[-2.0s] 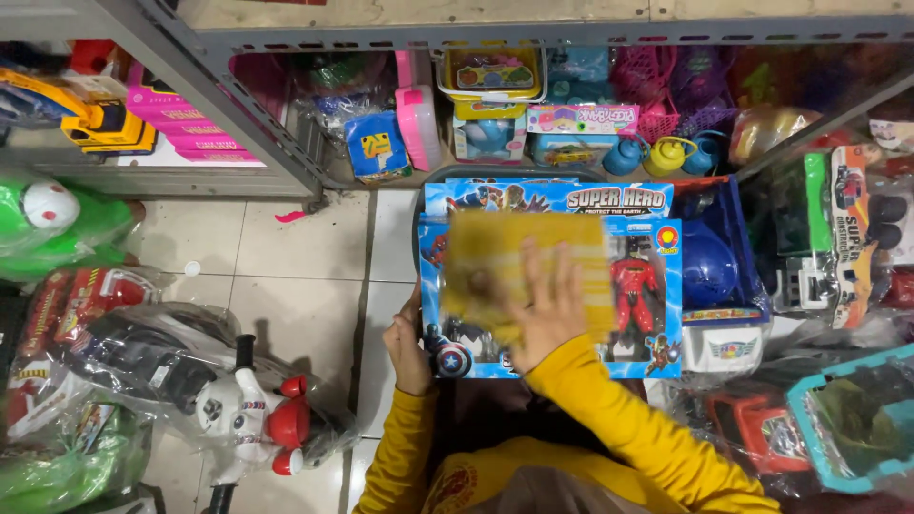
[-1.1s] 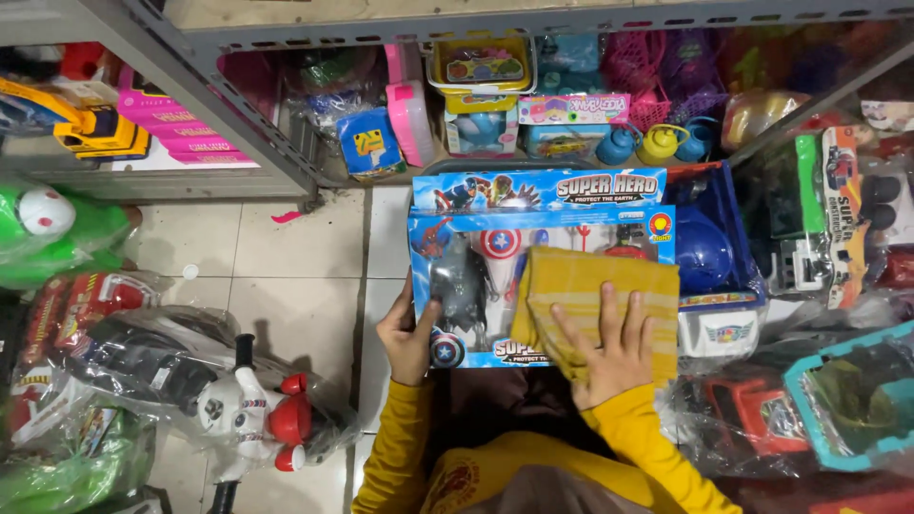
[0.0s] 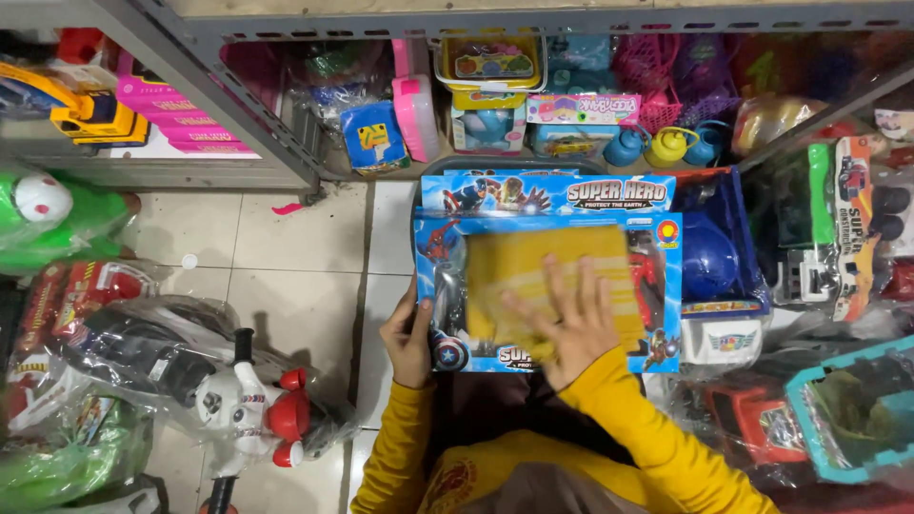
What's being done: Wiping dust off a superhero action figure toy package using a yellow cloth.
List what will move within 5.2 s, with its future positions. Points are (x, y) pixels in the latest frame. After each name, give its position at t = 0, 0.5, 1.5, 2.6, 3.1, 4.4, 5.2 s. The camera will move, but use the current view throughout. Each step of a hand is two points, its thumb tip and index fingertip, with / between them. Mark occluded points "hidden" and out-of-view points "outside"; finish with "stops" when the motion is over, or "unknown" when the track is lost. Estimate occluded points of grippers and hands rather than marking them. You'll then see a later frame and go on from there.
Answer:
large blue superhero action figure package: (547, 276) (549, 278) (547, 277) (590, 276) (594, 277) (599, 292) (599, 290)
yellow striped cloth: (550, 288) (526, 248) (661, 256) (756, 271) (669, 314) (732, 305) (551, 347)
left hand: (435, 306)/(419, 277) (378, 328)/(421, 278) (428, 308)/(419, 276) (414, 330)/(407, 276) (425, 337)/(413, 274) (429, 337)/(416, 279) (411, 346)/(394, 268)
right hand: (551, 326)/(534, 288) (493, 304)/(478, 244) (626, 290)/(633, 237) (692, 325)/(717, 260) (609, 366)/(622, 292) (651, 344)/(668, 287) (522, 411)/(495, 338)

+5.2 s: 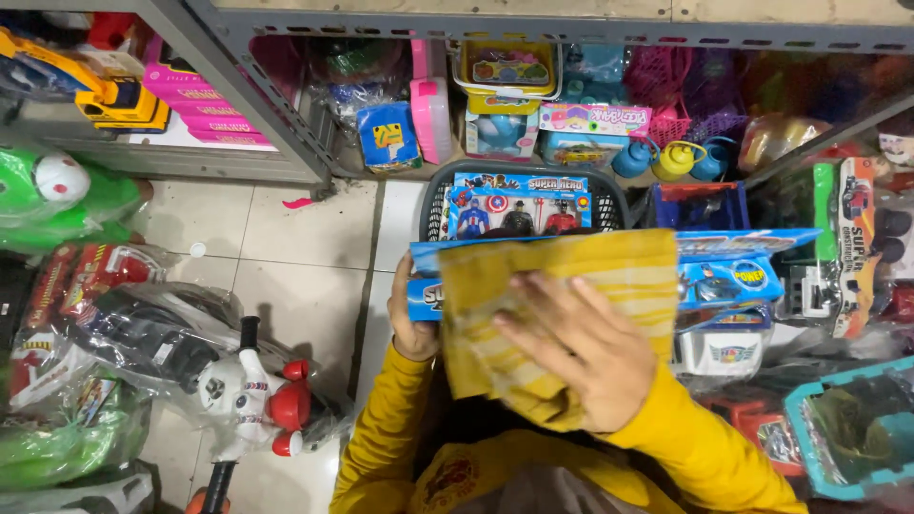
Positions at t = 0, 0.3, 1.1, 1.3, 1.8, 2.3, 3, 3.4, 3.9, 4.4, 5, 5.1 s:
large blue superhero action figure package: (603, 280) (601, 283) (612, 295) (605, 279) (598, 291) (600, 299) (605, 304) (605, 301) (598, 304) (614, 302) (599, 289) (600, 292)
yellow striped cloth: (554, 321) (590, 318) (517, 328) (669, 298) (716, 322) (690, 334) (663, 345) (519, 341) (677, 348) (521, 351) (600, 330) (707, 322)
left hand: (417, 322)/(405, 249) (418, 320)/(428, 254) (422, 317)/(443, 266) (420, 327)/(447, 277) (420, 331)/(432, 276) (420, 325)/(423, 265) (422, 327)/(436, 275) (416, 324)/(433, 270) (414, 322)/(434, 276) (439, 315)/(458, 287) (416, 322)/(433, 274) (415, 322)/(432, 275)
right hand: (522, 381)/(501, 309) (560, 387)/(532, 318) (525, 379)/(458, 320) (666, 378)/(606, 289) (723, 395)/(661, 330) (672, 392)/(639, 325) (664, 416)/(605, 340) (542, 385)/(469, 334) (696, 410)/(636, 339) (539, 398)/(476, 344) (593, 401)/(553, 326) (722, 400)/(666, 327)

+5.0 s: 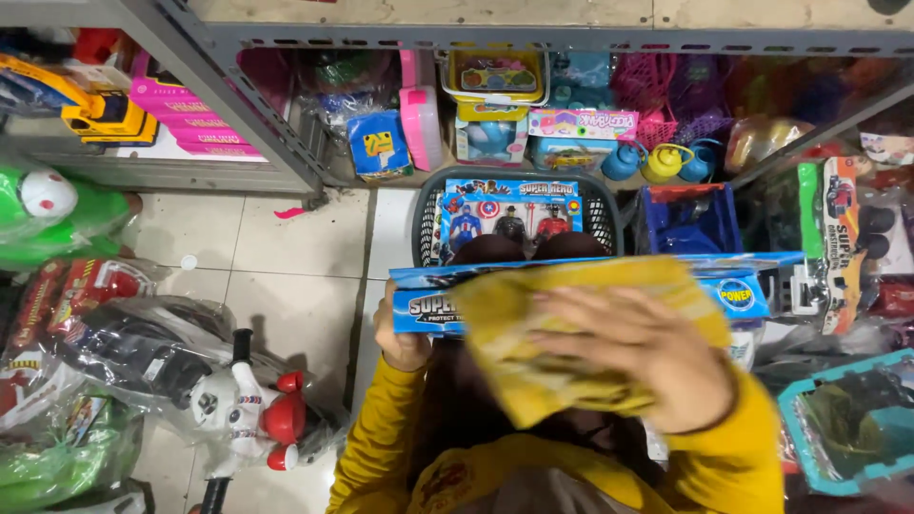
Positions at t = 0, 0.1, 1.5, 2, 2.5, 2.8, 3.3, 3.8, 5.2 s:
yellow striped cloth: (586, 337) (689, 325) (592, 326) (677, 325) (663, 336) (509, 343) (479, 338) (661, 339) (578, 337)
left hand: (405, 335)/(421, 286) (404, 336)/(420, 287) (419, 336)/(441, 291) (411, 336)/(427, 287) (413, 338)/(435, 296) (429, 331)/(439, 296) (412, 330)/(438, 295) (411, 336)/(433, 294) (410, 336)/(432, 288)
right hand: (582, 408)/(539, 335) (707, 401)/(650, 331) (630, 383)/(563, 318) (709, 394)/(648, 322) (706, 403)/(620, 333) (548, 387)/(478, 327) (499, 385)/(436, 329) (697, 382)/(626, 329) (619, 389)/(556, 322)

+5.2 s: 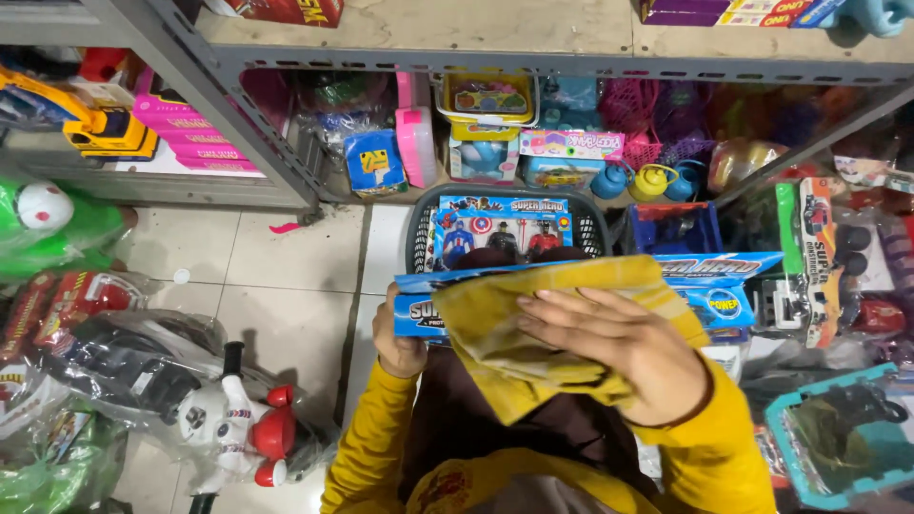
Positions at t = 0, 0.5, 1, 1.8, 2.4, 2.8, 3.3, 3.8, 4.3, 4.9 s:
large blue superhero action figure package: (577, 298) (555, 279) (543, 255) (540, 257) (540, 256) (537, 255) (540, 263) (538, 260) (535, 259) (611, 247)
yellow striped cloth: (564, 333) (765, 283) (709, 270) (697, 270) (706, 258) (705, 268) (717, 243) (698, 275) (681, 319) (691, 365)
left hand: (403, 337)/(424, 292) (408, 301)/(391, 250) (414, 240)/(403, 211) (423, 236)/(401, 205) (430, 243)/(399, 207) (427, 244)/(399, 210) (430, 245)/(402, 211) (427, 243)/(399, 209) (423, 236)/(397, 201) (491, 197)/(454, 154)
right hand: (604, 382)/(543, 318) (711, 320)/(726, 293) (657, 307)/(675, 280) (643, 298)/(683, 262) (658, 297)/(683, 260) (654, 309)/(681, 275) (660, 291)/(679, 262) (647, 315)/(680, 279) (636, 343)/(672, 307) (683, 238)/(654, 218)

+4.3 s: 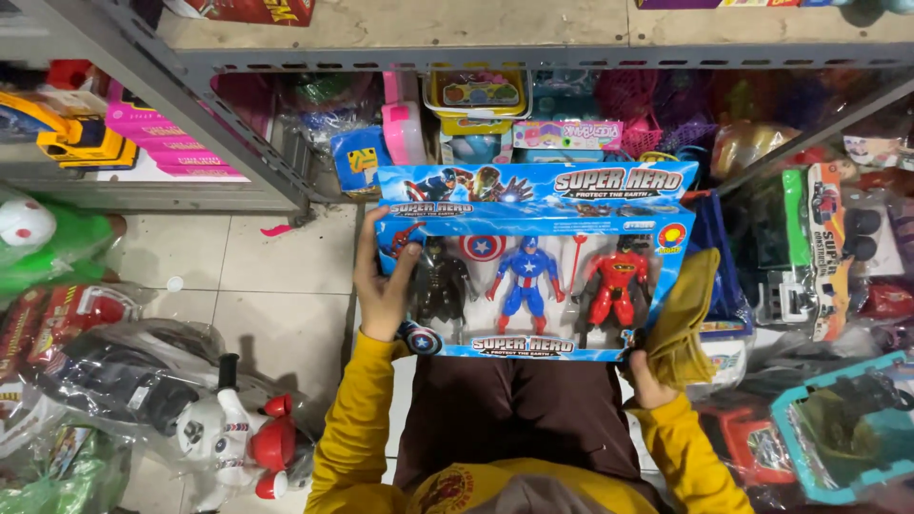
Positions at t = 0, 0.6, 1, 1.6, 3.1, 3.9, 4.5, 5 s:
large blue superhero action figure package: (533, 263) (613, 254) (637, 189) (441, 203) (519, 284) (522, 275) (534, 280) (534, 282)
yellow striped cloth: (685, 320) (697, 379) (661, 292) (603, 252) (631, 213) (546, 330) (550, 364) (636, 247)
left hand: (414, 245)/(385, 207) (485, 201)/(446, 155) (569, 270)/(589, 217) (381, 300)/(320, 261) (427, 334)/(415, 316) (425, 332)/(414, 311) (431, 332)/(419, 312) (433, 333)/(422, 314)
right hand: (639, 344)/(676, 308) (690, 245)/(658, 222) (614, 288)/(605, 275) (585, 276)/(584, 253) (589, 258)/(614, 226) (540, 349)/(569, 325) (553, 379)/(572, 353) (591, 289)/(614, 264)

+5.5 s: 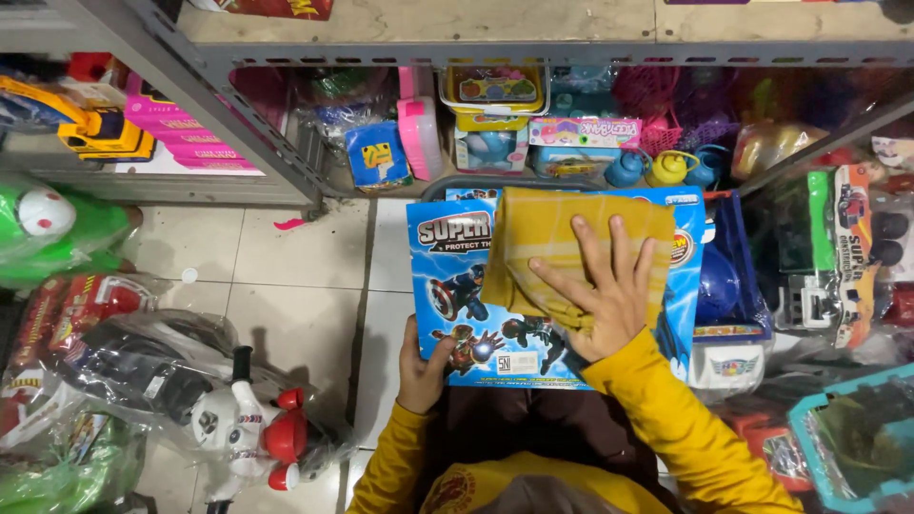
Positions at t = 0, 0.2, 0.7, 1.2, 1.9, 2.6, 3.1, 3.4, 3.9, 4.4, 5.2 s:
yellow striped cloth: (577, 257) (630, 215) (504, 273) (481, 228) (571, 271) (576, 345) (621, 346) (637, 297) (622, 223) (501, 258) (582, 269)
left hand: (452, 337)/(443, 316) (448, 336)/(444, 315) (421, 332)/(433, 302) (420, 337)/(437, 309) (413, 336)/(435, 308) (413, 328)/(434, 311) (414, 329)/(431, 306) (416, 330)/(432, 306) stops
right hand: (574, 285)/(552, 246) (582, 257)/(585, 214) (498, 310)/(476, 268) (469, 277)/(447, 242) (564, 290)/(551, 243) (565, 368)/(555, 323) (586, 376)/(587, 333) (598, 334)/(593, 285) (579, 273)/(581, 218) (487, 313)/(490, 263) (550, 306)/(543, 257)

